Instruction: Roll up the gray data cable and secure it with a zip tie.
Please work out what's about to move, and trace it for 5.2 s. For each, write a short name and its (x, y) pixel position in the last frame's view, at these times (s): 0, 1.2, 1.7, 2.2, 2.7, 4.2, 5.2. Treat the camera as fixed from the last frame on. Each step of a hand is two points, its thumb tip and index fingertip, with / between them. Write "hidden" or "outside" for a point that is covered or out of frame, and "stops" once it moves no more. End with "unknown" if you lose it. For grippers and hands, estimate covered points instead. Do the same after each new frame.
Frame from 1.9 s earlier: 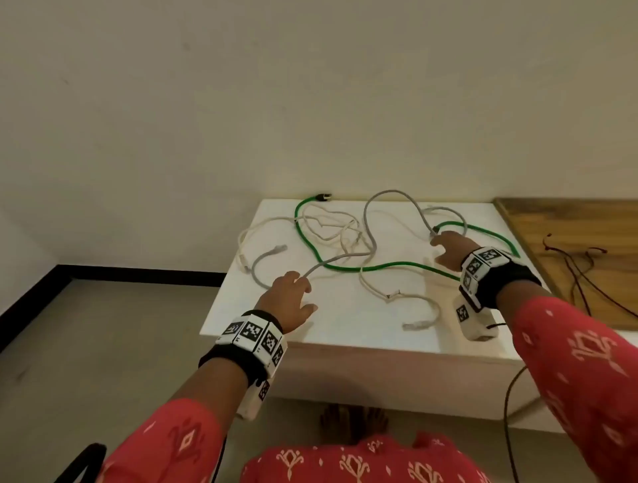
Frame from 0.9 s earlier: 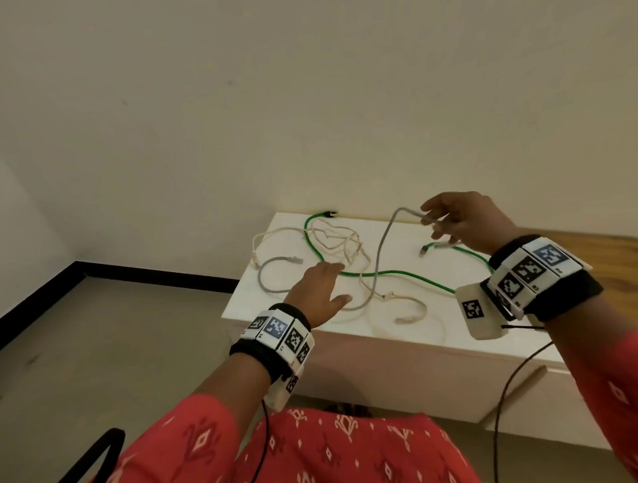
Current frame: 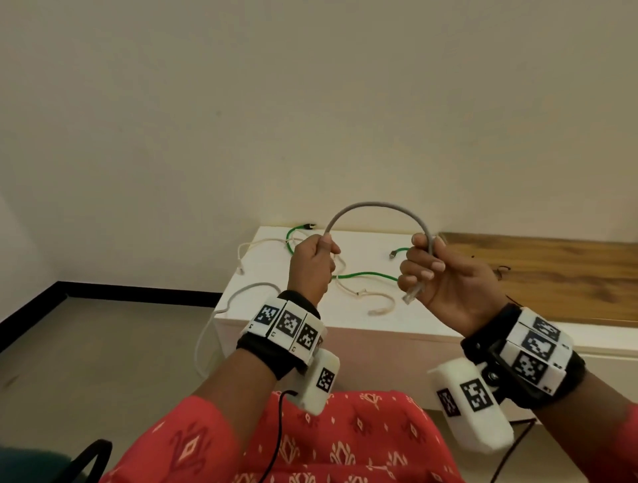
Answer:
gray data cable: (344, 211) (384, 317) (370, 315) (371, 299) (363, 314) (379, 253) (379, 279)
left hand: (325, 232)/(336, 253) (382, 324)/(357, 329) (386, 318)/(351, 307) (354, 291)/(351, 293) (359, 294)/(358, 297) (319, 310)/(320, 331) (378, 312)/(377, 309)
right hand: (422, 234)/(406, 237) (378, 287)/(377, 305) (366, 295)/(357, 321) (372, 297)/(352, 313) (367, 282)/(357, 319) (436, 235)/(443, 240) (373, 278)/(380, 291)

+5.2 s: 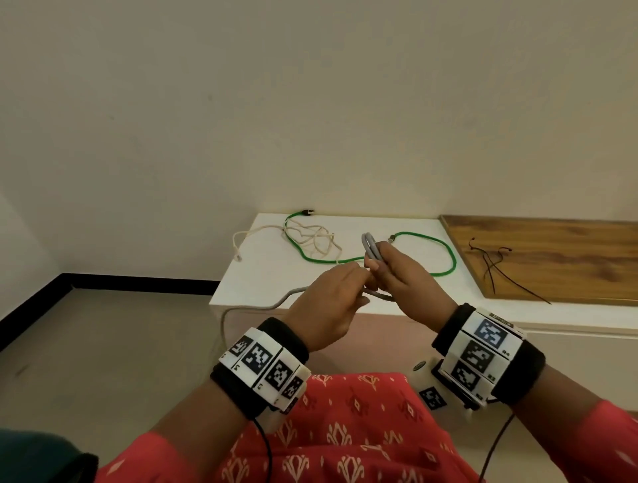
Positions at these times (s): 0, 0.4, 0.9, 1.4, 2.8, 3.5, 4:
gray data cable: (372, 261) (348, 277) (375, 271) (394, 248) (363, 271) (364, 316) (360, 307)
left hand: (371, 294)/(369, 291) (357, 274)/(328, 264) (311, 278)/(318, 293) (302, 289)/(304, 295) (365, 324)/(363, 326) (301, 276)/(306, 267) (329, 278)/(337, 288)
right hand: (366, 260)/(373, 273) (353, 269)/(358, 300) (396, 234)/(406, 251) (425, 213)/(430, 226) (350, 280)/(359, 302) (358, 299)/(378, 321) (367, 258)/(376, 293)

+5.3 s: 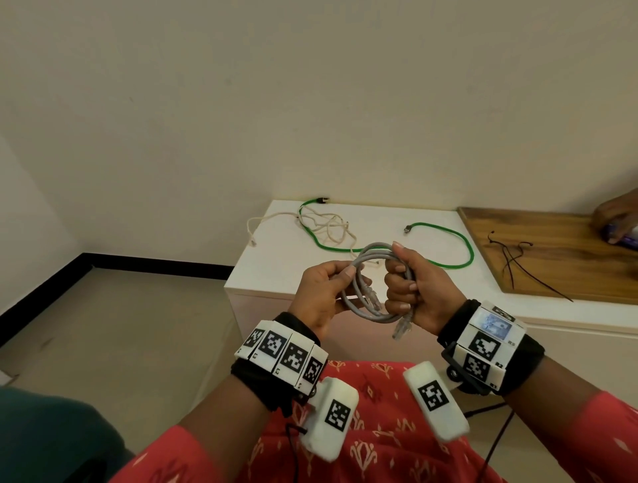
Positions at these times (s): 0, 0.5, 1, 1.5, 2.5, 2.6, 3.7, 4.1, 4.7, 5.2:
gray data cable: (379, 284) (376, 289) (379, 278) (368, 269) (368, 263) (368, 262) (361, 255) (350, 252) (366, 259) (350, 258)
black zip tie: (529, 274) (529, 274) (529, 274) (529, 274) (496, 245) (498, 244) (388, 260) (371, 264) (383, 297) (386, 287)
left hand: (351, 268)/(364, 268) (350, 266)/(370, 273) (359, 258)/(371, 264) (353, 252)/(363, 256) (353, 247)/(363, 251) (353, 246)/(364, 249) (346, 239)/(356, 244) (335, 234)/(345, 240) (351, 243)/(347, 233) (333, 238)/(341, 236)
right hand: (393, 241)/(403, 270) (391, 246)/(396, 276) (401, 247)/(386, 275) (502, 244)/(502, 250) (502, 245)/(504, 250) (506, 242)/(509, 248) (392, 267)/(392, 268) (375, 273)/(374, 274) (368, 272)/(368, 271) (369, 276)/(360, 262)

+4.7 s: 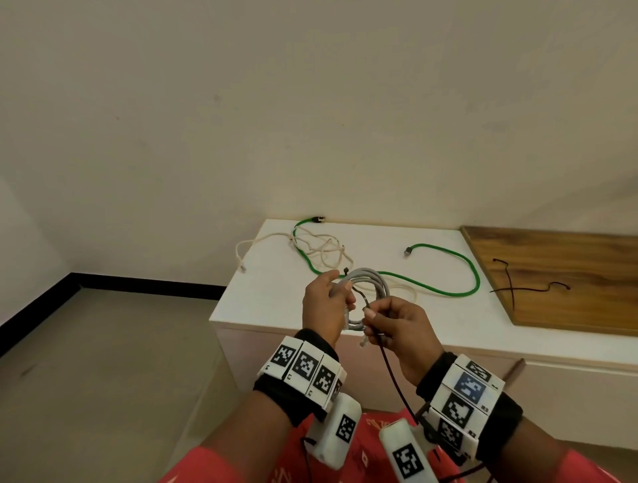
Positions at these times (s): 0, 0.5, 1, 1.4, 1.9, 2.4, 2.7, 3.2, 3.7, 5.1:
gray data cable: (363, 297) (345, 294) (348, 298) (368, 307) (389, 319) (387, 321) (385, 321) (384, 324) (387, 333) (385, 330)
black zip tie: (382, 347) (385, 337) (373, 325) (392, 350) (405, 362) (406, 363) (407, 365) (407, 366) stops
left hand: (346, 279)/(342, 266) (326, 272)/(335, 269) (328, 275)/(339, 279) (346, 278)/(355, 275) (370, 289)/(383, 285) (368, 290)/(380, 285) (371, 292)/(383, 286) (371, 293)/(384, 288) (378, 301)/(392, 298) (369, 295)/(383, 292)
right hand: (365, 313)/(364, 313) (365, 322)/(354, 307) (389, 338)/(370, 340) (390, 314)/(386, 324) (394, 307)/(388, 318) (394, 308)/(388, 320) (396, 309)/(390, 321) (396, 309)/(391, 320) (399, 305)/(392, 318) (400, 307)/(397, 320)

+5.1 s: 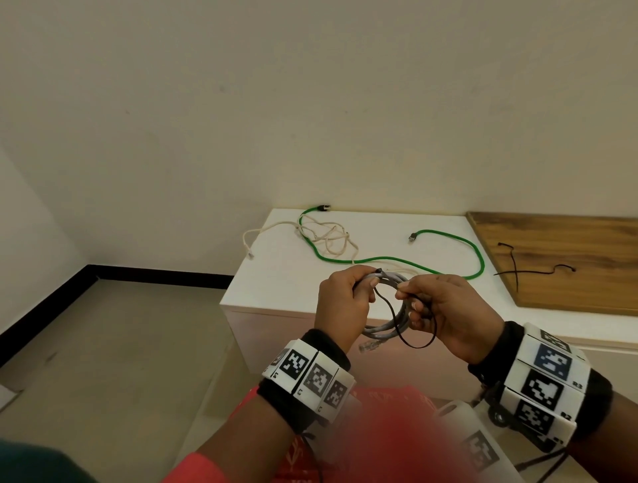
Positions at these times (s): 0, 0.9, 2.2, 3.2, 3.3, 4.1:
gray data cable: (385, 307) (386, 309) (396, 321) (391, 347) (396, 353) (364, 348)
black zip tie: (405, 337) (398, 335) (392, 351) (400, 260) (417, 240) (346, 220)
left hand: (370, 273)/(384, 271) (367, 274)/(375, 264) (385, 290)/(398, 286) (383, 306)/(395, 295) (387, 308)/(399, 300) (362, 297)/(369, 310)
right hand: (398, 284)/(395, 296) (396, 283)/(391, 294) (389, 274)/(390, 272) (394, 272)/(386, 287) (404, 271)/(395, 283) (358, 285)/(359, 295)

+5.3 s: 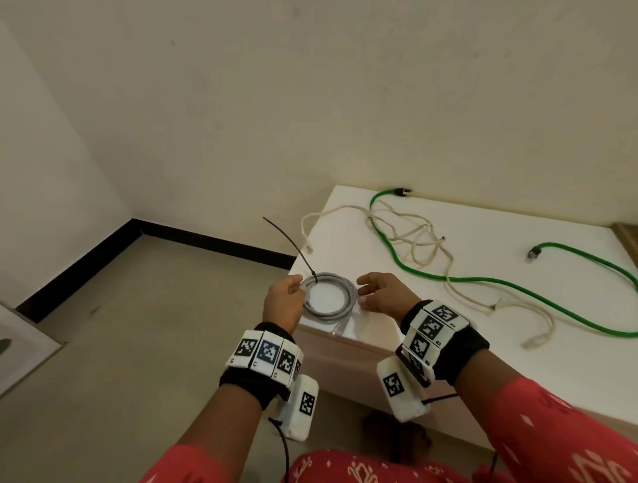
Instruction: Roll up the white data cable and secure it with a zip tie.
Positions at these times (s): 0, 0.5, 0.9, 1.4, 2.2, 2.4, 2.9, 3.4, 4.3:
white data cable: (416, 240) (416, 240) (416, 240) (430, 240) (506, 288) (555, 285) (577, 296) (621, 359) (592, 427)
left hand: (299, 288)/(297, 276) (375, 278)/(371, 263) (423, 297)/(423, 285) (425, 299)/(424, 282) (542, 276)/(547, 249) (626, 307)/outside (587, 308)/(624, 356) outside outside
right hand: (364, 304)/(359, 286) (535, 293)/(523, 289) (517, 312)/(525, 290) (545, 274)/(552, 278) outside outside unknown

